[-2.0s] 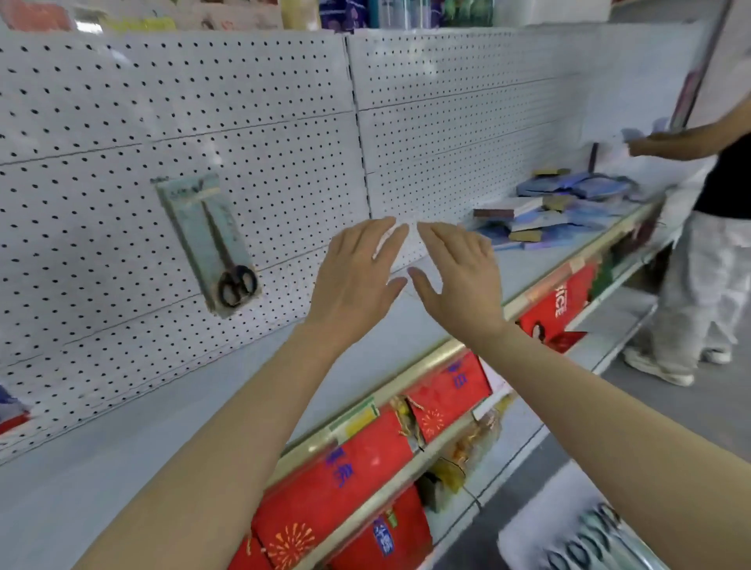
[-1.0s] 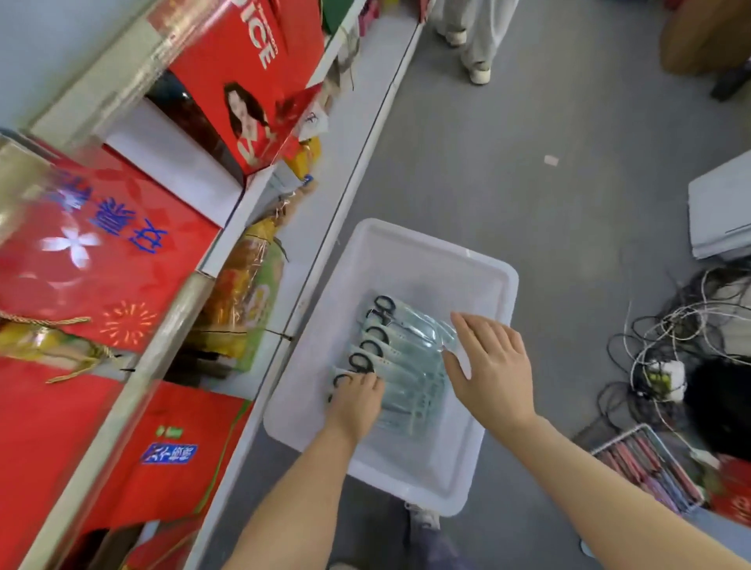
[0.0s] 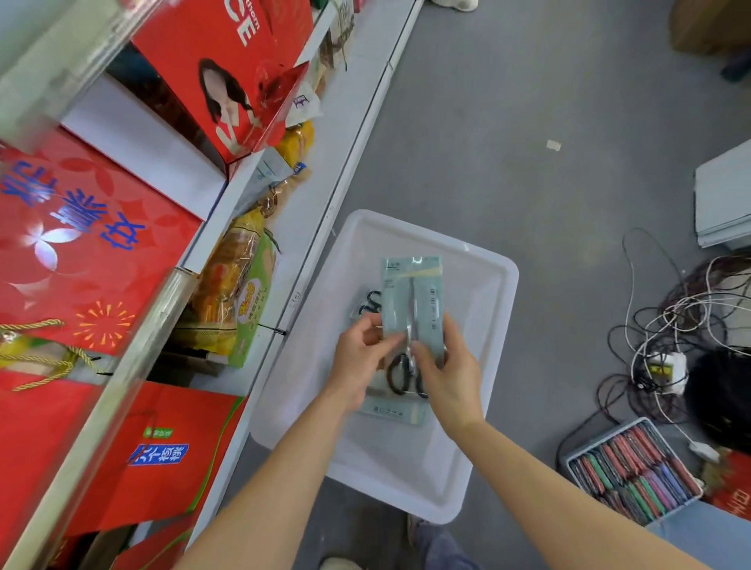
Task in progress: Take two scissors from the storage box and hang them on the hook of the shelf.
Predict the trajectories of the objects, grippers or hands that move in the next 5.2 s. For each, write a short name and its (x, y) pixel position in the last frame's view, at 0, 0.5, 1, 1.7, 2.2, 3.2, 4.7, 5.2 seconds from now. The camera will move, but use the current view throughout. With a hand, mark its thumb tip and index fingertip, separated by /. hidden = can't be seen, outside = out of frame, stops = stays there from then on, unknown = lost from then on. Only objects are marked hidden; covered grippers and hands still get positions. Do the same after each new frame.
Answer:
black scissors in pale green pack: (413, 326) (453, 342) (433, 342) hidden hidden hidden hidden hidden
black scissors in pale green pack: (387, 405) (375, 395) (354, 342) hidden hidden hidden hidden hidden
left hand: (404, 334)/(398, 326) (348, 407)/(374, 375) (338, 346)/(334, 353) unknown
right hand: (417, 342)/(427, 308) (459, 351)/(485, 306) (436, 348)/(463, 295) unknown

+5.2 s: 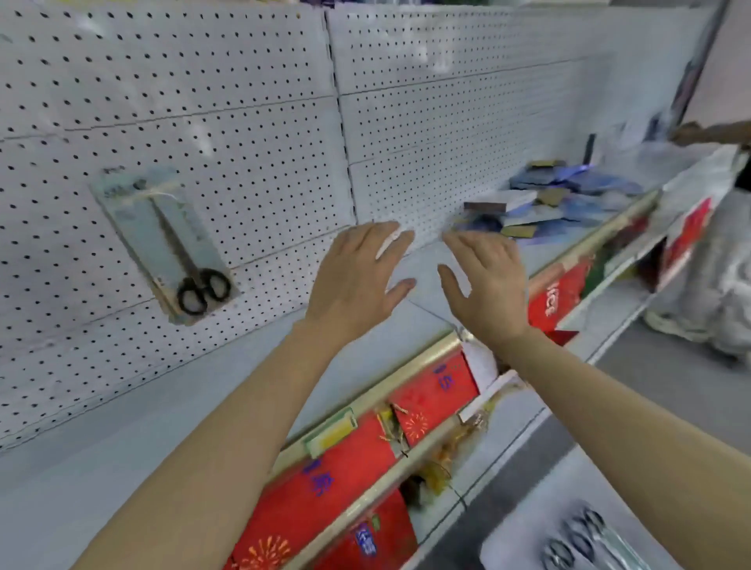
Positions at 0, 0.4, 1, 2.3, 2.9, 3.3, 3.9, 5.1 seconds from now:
black scissors in pale green pack: hidden (614, 568) outside outside (603, 450) (507, 352) (315, 282) (261, 261)
black scissors in pale green pack: hidden outside outside outside (522, 418) (409, 343) (204, 264) (175, 256)
left hand: (410, 278)/(403, 235) (567, 412)/(574, 378) outside (608, 560)/(608, 552) (531, 416)/(509, 385) (417, 342)/(375, 307) (201, 262)/(126, 215) (174, 255)/(115, 218)
right hand: (446, 260)/(449, 233) (652, 400)/(651, 382) outside outside (586, 476)/(630, 440) (482, 371)/(508, 314) (312, 307)/(338, 231) (269, 287)/(289, 216)

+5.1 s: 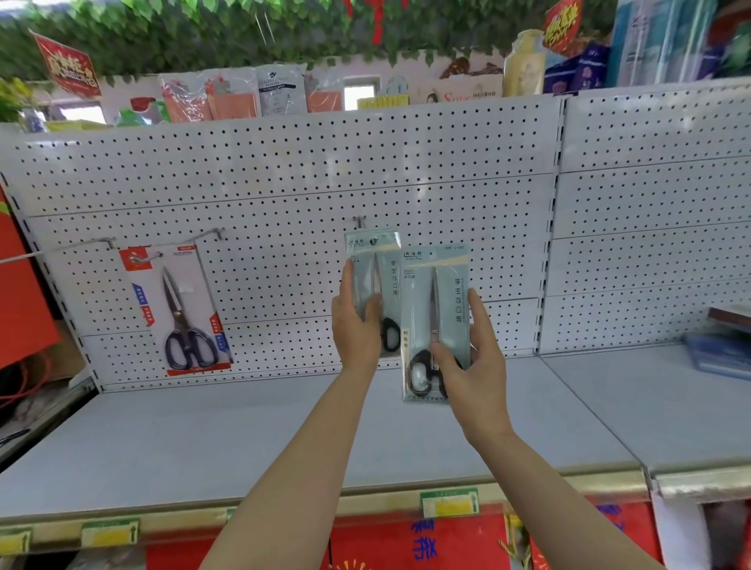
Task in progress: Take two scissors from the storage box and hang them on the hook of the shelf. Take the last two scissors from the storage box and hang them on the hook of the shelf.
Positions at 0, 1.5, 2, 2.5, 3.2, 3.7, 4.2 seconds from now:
black scissors in pale green pack: (435, 323) (378, 289) (378, 289) hidden hidden hidden hidden
left hand: (375, 293)/(350, 259) (394, 264)/(363, 222) (565, 368)/(569, 318) outside outside outside outside
right hand: (435, 342)/(470, 288) (417, 293)/(436, 258) (611, 370)/(641, 331) outside outside outside outside

